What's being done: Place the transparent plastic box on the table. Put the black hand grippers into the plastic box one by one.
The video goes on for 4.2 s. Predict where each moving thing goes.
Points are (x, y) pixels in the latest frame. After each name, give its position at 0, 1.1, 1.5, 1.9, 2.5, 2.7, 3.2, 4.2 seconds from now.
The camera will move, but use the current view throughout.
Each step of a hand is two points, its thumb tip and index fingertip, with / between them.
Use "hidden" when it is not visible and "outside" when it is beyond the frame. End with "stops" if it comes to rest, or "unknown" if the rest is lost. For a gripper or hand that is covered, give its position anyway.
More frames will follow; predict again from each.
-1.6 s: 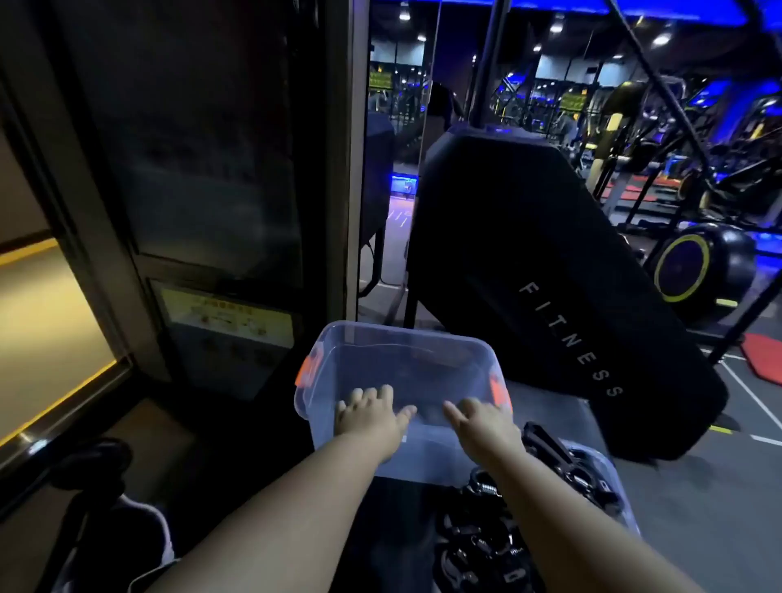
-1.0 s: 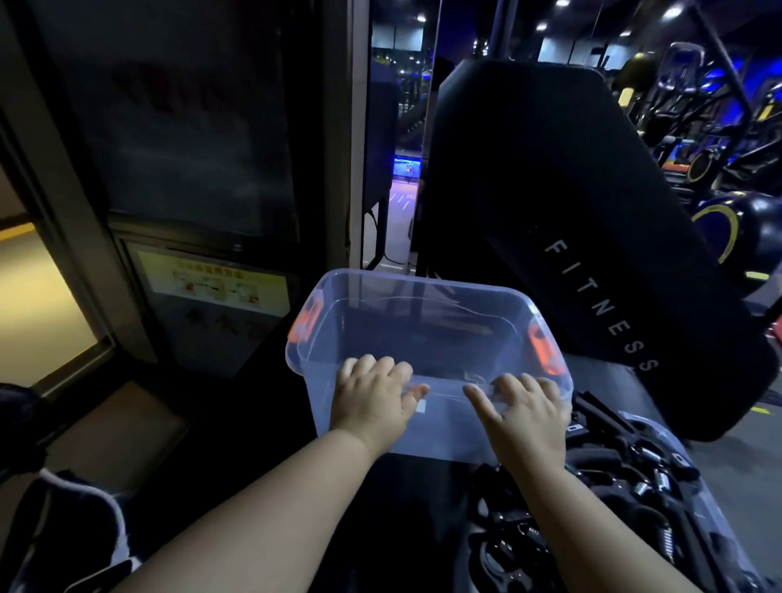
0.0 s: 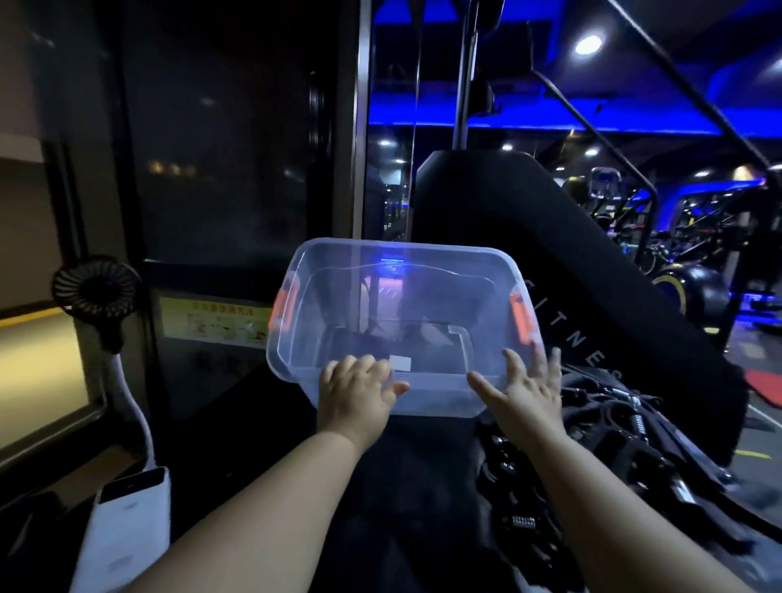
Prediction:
transparent plastic box with orange latches: (406, 325) (365, 342) (363, 343) (360, 347) (358, 345) (359, 347) (359, 358) (360, 356)
black hand gripper: hidden hidden hidden hidden (511, 503) (511, 503) (511, 503) (535, 502)
left hand: (405, 377)/(386, 379) (367, 438)/(343, 456) (377, 423)/(347, 441) (381, 431)/(366, 442) (382, 430)/(364, 441) (381, 432)/(362, 444) (380, 455)/(376, 465) (364, 450)/(364, 459)
right hand: (471, 373)/(502, 348) (472, 425)/(494, 407) (458, 416)/(493, 407) (482, 437)/(487, 418) (505, 486)/(517, 456) (504, 499)/(518, 451) (522, 552)/(518, 463) (531, 483)/(532, 447)

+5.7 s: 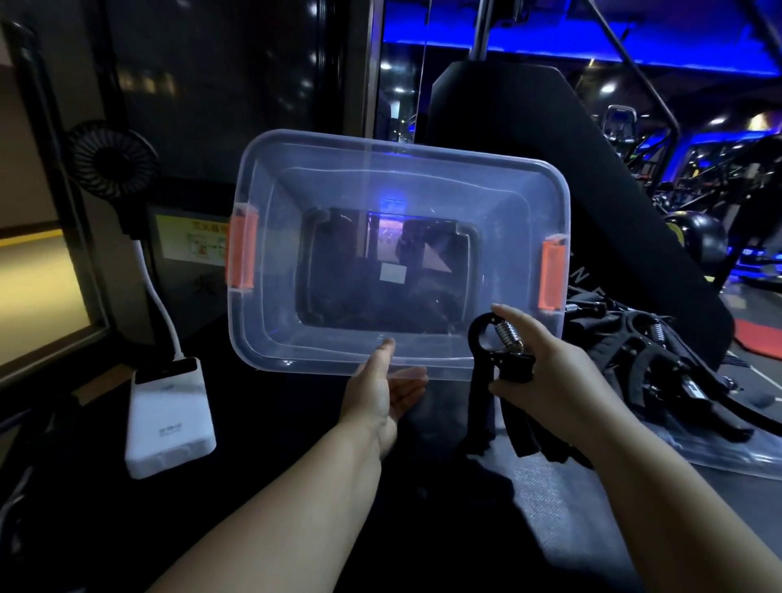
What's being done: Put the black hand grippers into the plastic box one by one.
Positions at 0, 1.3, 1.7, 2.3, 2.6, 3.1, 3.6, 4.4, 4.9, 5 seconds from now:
black hand gripper: (507, 377) (467, 300) (471, 299) (472, 296) (470, 295) (464, 299) (482, 295) stops
left hand: (395, 337)/(401, 348) (391, 352)/(366, 347) (390, 354)/(365, 345) (390, 358)/(364, 344) (390, 357)/(364, 344) (388, 350)/(366, 344) (391, 345)/(374, 344) (391, 344)/(384, 353) stops
right hand: (492, 389)/(488, 305) (466, 293)/(466, 263) (479, 281)/(480, 254) (459, 309)/(474, 262) (455, 312)/(473, 260) (449, 298)/(458, 255) (557, 330)/(569, 321) (524, 405)/(540, 397) (580, 370)/(608, 356) (588, 364)/(630, 351)

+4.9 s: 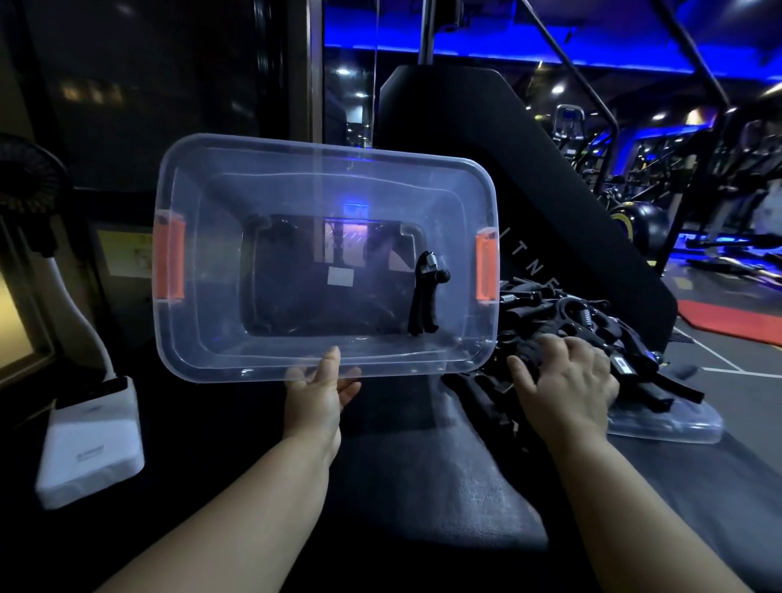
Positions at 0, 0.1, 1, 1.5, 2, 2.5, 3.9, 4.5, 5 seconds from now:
black hand gripper: (565, 333) (565, 333) (560, 333) (557, 351) (557, 358) (553, 364) (471, 301) (408, 298) (408, 301)
right hand: (514, 356)/(540, 341) (522, 350)/(561, 335) (503, 363)/(559, 330) (513, 383)/(556, 336) (531, 382)/(554, 341) (545, 373)/(539, 349) (482, 275)/(505, 251) (406, 278)/(420, 268) (400, 278)/(416, 262)

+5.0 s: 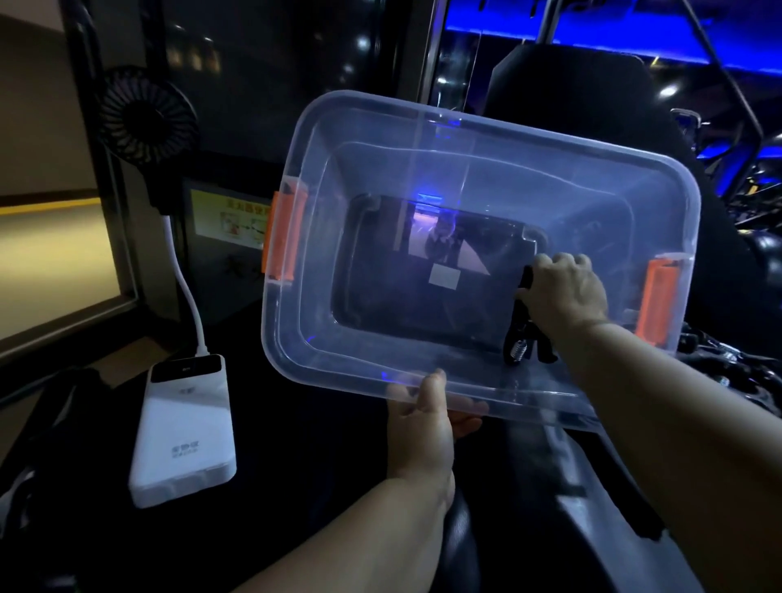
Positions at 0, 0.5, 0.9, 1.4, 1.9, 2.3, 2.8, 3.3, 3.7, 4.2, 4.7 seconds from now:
black hand gripper: hidden hidden hidden hidden hidden hidden (686, 449) (688, 453) (679, 469) (682, 469) (749, 472)
right hand: (519, 290)/(542, 274) (499, 353)/(517, 280) (502, 354)/(521, 280) (499, 352)/(522, 273) (516, 310)/(548, 254) (719, 368)/(695, 359) (668, 440)/(689, 420) (706, 471)/(711, 434) (660, 447)/(691, 434) (639, 481)/(666, 432) outside/(744, 437)

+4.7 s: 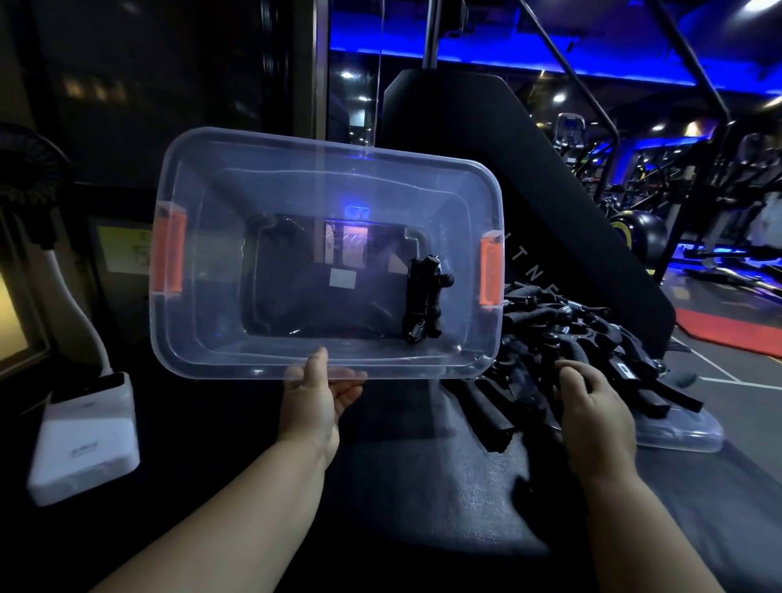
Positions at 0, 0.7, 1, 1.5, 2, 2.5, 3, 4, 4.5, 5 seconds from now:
black hand gripper: (550, 385) (566, 383) (562, 384) (564, 382) (520, 301) (412, 297) (401, 302) stops
right hand: (568, 372)/(552, 362) (571, 366)/(581, 356) (541, 355)/(560, 338) (554, 359)/(552, 342) (504, 296)/(517, 241) (407, 302)/(409, 259) (394, 300)/(397, 267) (392, 299)/(394, 278) (392, 298)/(395, 285) (390, 276)/(403, 259)

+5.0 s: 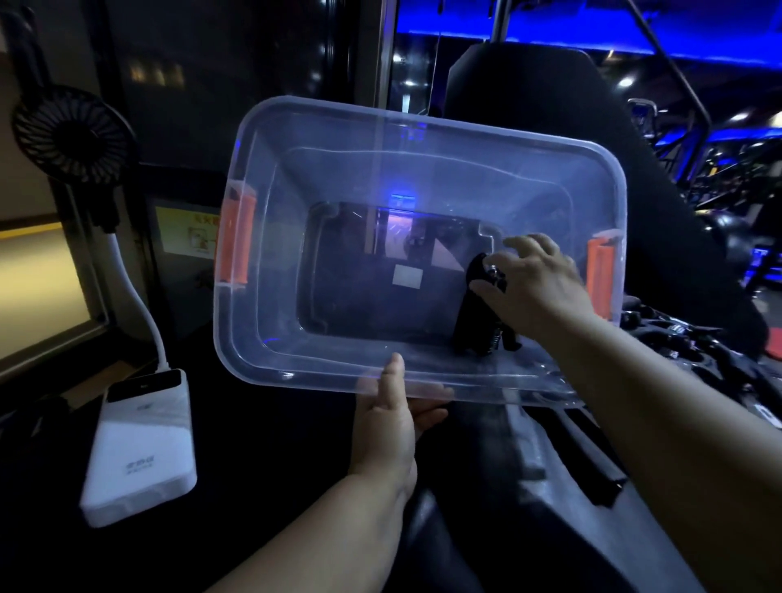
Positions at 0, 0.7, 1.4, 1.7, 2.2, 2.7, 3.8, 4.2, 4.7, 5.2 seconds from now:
black hand gripper: (580, 446) (582, 431) (588, 461) (585, 461) (592, 477) (615, 486) (612, 427) (607, 371) (485, 310) (466, 307)
right hand: (473, 280)/(486, 260) (586, 401)/(594, 410) (572, 478)/(600, 422) (595, 439)/(607, 421) (621, 511)/(616, 469) (654, 520)/(664, 494) (624, 431)/(653, 385) (625, 376)/(677, 330) (492, 308)/(513, 276) (470, 298)/(484, 270)

